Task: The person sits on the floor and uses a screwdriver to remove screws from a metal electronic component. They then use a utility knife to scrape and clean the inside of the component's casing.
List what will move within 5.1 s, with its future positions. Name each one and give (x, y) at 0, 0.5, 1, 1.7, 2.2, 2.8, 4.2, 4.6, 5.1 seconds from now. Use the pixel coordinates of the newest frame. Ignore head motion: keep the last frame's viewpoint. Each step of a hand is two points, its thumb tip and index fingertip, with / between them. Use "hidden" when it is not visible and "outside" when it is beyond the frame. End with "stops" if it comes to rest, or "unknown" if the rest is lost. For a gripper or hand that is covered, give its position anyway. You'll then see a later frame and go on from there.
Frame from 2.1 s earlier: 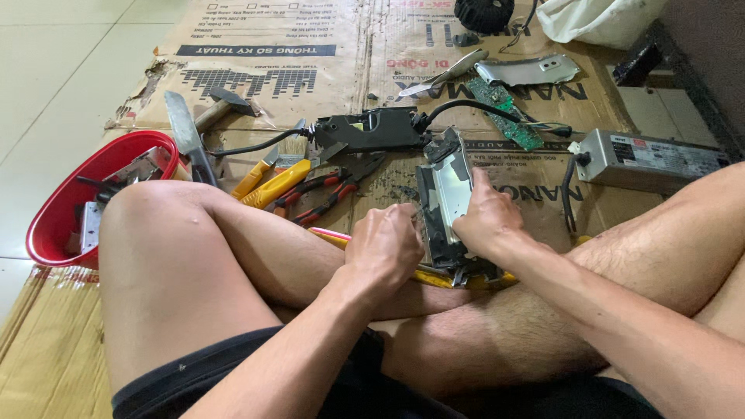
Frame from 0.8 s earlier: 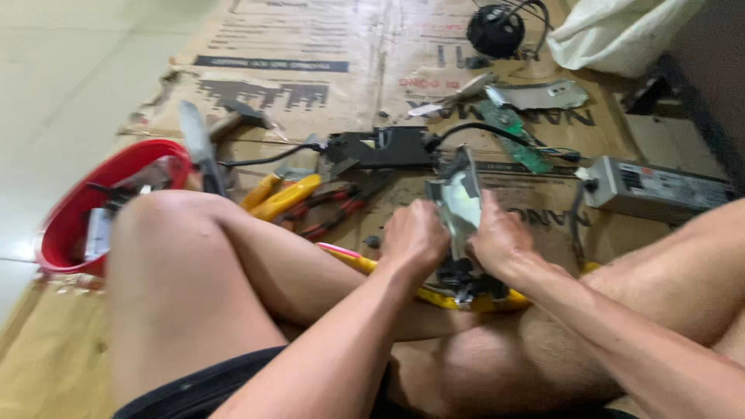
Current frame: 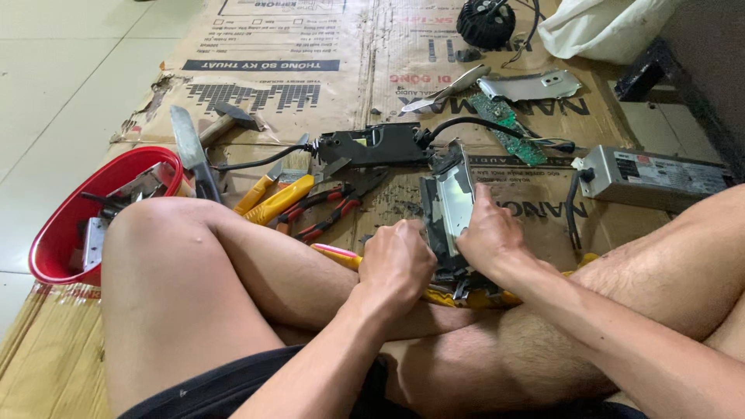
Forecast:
left hand: (413, 248)/(424, 245) (420, 229)/(429, 225) (427, 221)/(432, 225) (433, 224)/(428, 213) (424, 227)/(426, 226) (418, 233)/(423, 223) (418, 229)/(423, 229) stops
right hand: (476, 231)/(483, 186) (475, 219)/(483, 185) (465, 225)/(474, 193) (472, 185)/(465, 208) (465, 244)/(474, 212) (473, 236)/(479, 196) (469, 220)/(479, 200) (463, 242)/(470, 206) (470, 230)/(474, 202)

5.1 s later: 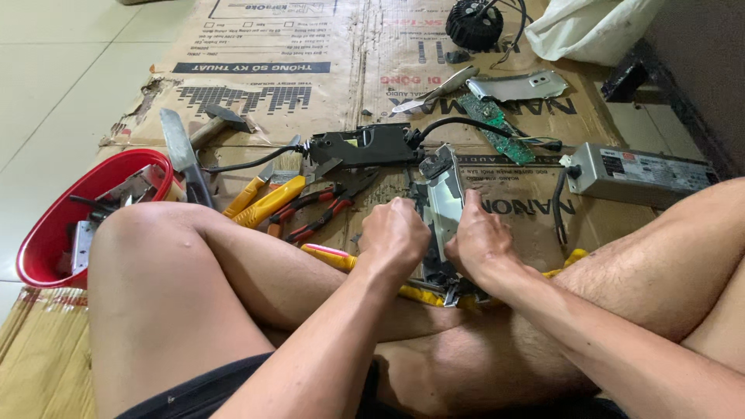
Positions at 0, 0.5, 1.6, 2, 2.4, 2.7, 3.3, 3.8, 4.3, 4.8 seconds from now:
left hand: (410, 225)/(413, 226) (403, 224)/(411, 223) (415, 200)/(417, 207) (410, 212)/(414, 216) (410, 217)/(416, 217) (407, 205)/(411, 213) (412, 219)/(419, 217) (409, 207)/(419, 202) (386, 194)/(388, 188) (414, 226)/(418, 227)
right hand: (461, 228)/(465, 201) (466, 221)/(472, 191) (467, 216)/(467, 201) (469, 193)/(462, 212) (463, 228)/(466, 200) (461, 239)/(467, 208) (456, 240)/(466, 210) (458, 236)/(463, 209) (461, 236)/(466, 204) (463, 192)/(457, 212)

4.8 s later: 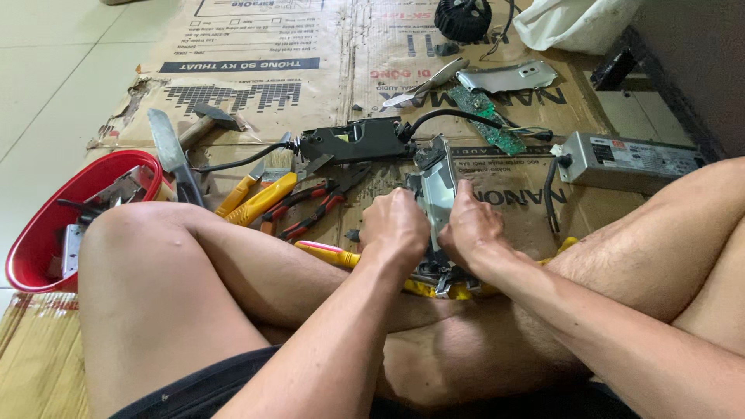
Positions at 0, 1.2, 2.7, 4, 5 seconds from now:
opened metal driver casing: (438, 212) (437, 215) (436, 213) (438, 215) (461, 209)
left hand: (408, 220)/(412, 221) (408, 218)/(412, 216) (411, 225)/(412, 231) (417, 207)/(414, 216) (363, 191)/(368, 185)
right hand: (455, 185)/(450, 205) (450, 234)/(457, 205) (441, 230)/(449, 202) (455, 234)/(456, 205) (456, 211)/(471, 186)

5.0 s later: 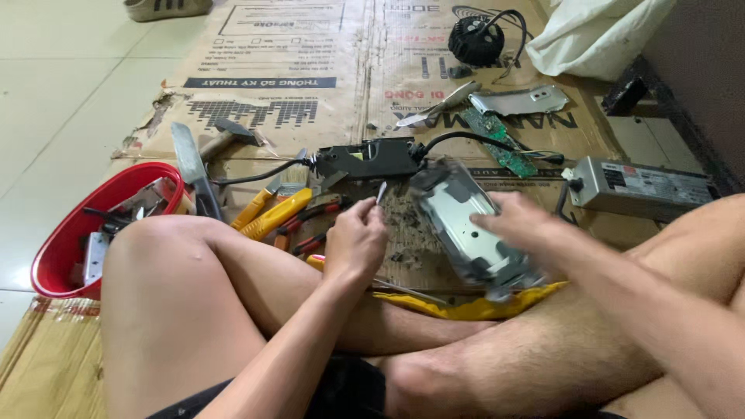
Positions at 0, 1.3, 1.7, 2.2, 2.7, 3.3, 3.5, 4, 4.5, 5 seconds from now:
opened metal driver casing: (471, 228) (453, 231) (453, 248) stops
flat-tip screwdriver: (380, 199) (402, 223) hidden hidden hidden (401, 234) (402, 234) stops
left hand: (378, 208)/(381, 202) (394, 251)/(407, 253) (395, 252)/(403, 261) (406, 250)/(402, 258) (392, 267)/(396, 271) (396, 239)/(401, 237) (391, 258)/(397, 255) (397, 243)/(399, 249) (400, 242)/(406, 242) (401, 239)/(401, 243)
right hand: (467, 230)/(482, 206) (437, 270)/(448, 195) (461, 286)/(449, 219) (455, 290)/(444, 227) (458, 291)/(449, 224) (458, 289)/(444, 220) (455, 290)/(443, 221) (456, 292)/(447, 228) (452, 287)/(445, 224) (454, 286)/(447, 225)

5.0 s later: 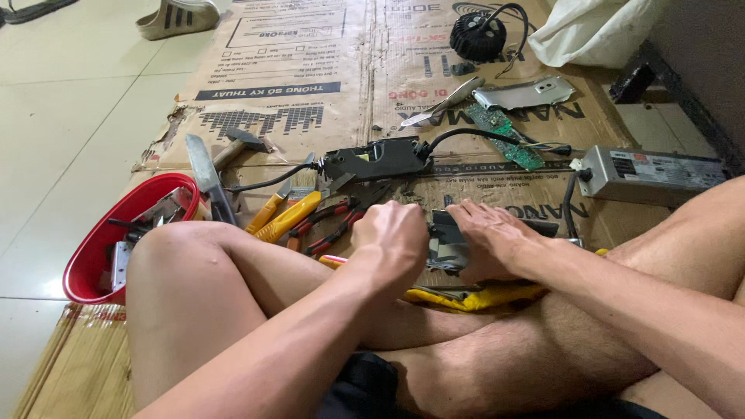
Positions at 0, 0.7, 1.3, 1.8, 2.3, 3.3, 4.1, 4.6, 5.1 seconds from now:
left hand: (408, 236)/(409, 239) (419, 242)/(426, 249) (408, 240)/(407, 246) (407, 254)/(407, 255) (403, 251)/(405, 258) (414, 247)/(415, 256) (417, 241)/(423, 246) (416, 256)/(414, 259) (419, 257)/(421, 259)
right hand: (464, 281)/(454, 220) (468, 259)/(453, 215) (459, 280)/(458, 225) (457, 280)/(457, 223) (461, 294)/(457, 228) (460, 279)/(455, 225) (458, 272)/(458, 225) (454, 282)/(457, 227) (463, 254)/(458, 221)

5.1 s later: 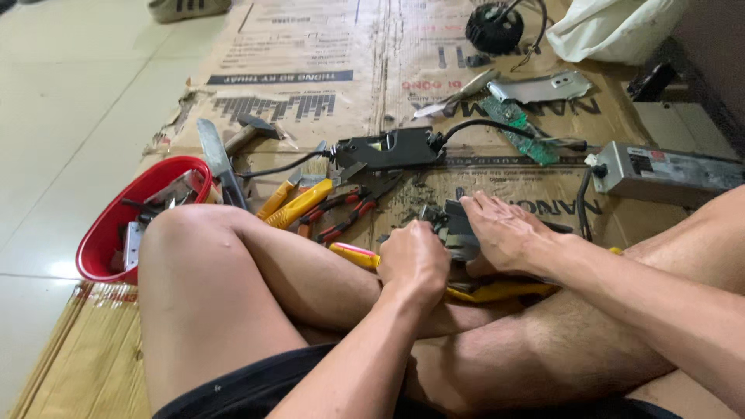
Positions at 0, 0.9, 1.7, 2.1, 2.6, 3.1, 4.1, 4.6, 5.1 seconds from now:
left hand: (428, 247)/(430, 250) (411, 247)/(409, 255) (423, 230)/(422, 239) (422, 247)/(421, 257) (418, 243)/(421, 256) (415, 235)/(413, 243) (420, 237)/(418, 247) (416, 235)/(414, 243) (416, 232)/(414, 242)
right hand: (472, 247)/(468, 213) (465, 274)/(461, 204) (468, 281)/(461, 214) (472, 258)/(465, 212) (459, 272)/(460, 206) (465, 275)/(459, 209) (461, 274)/(460, 210) (460, 278)/(456, 207) (466, 273)/(459, 206)

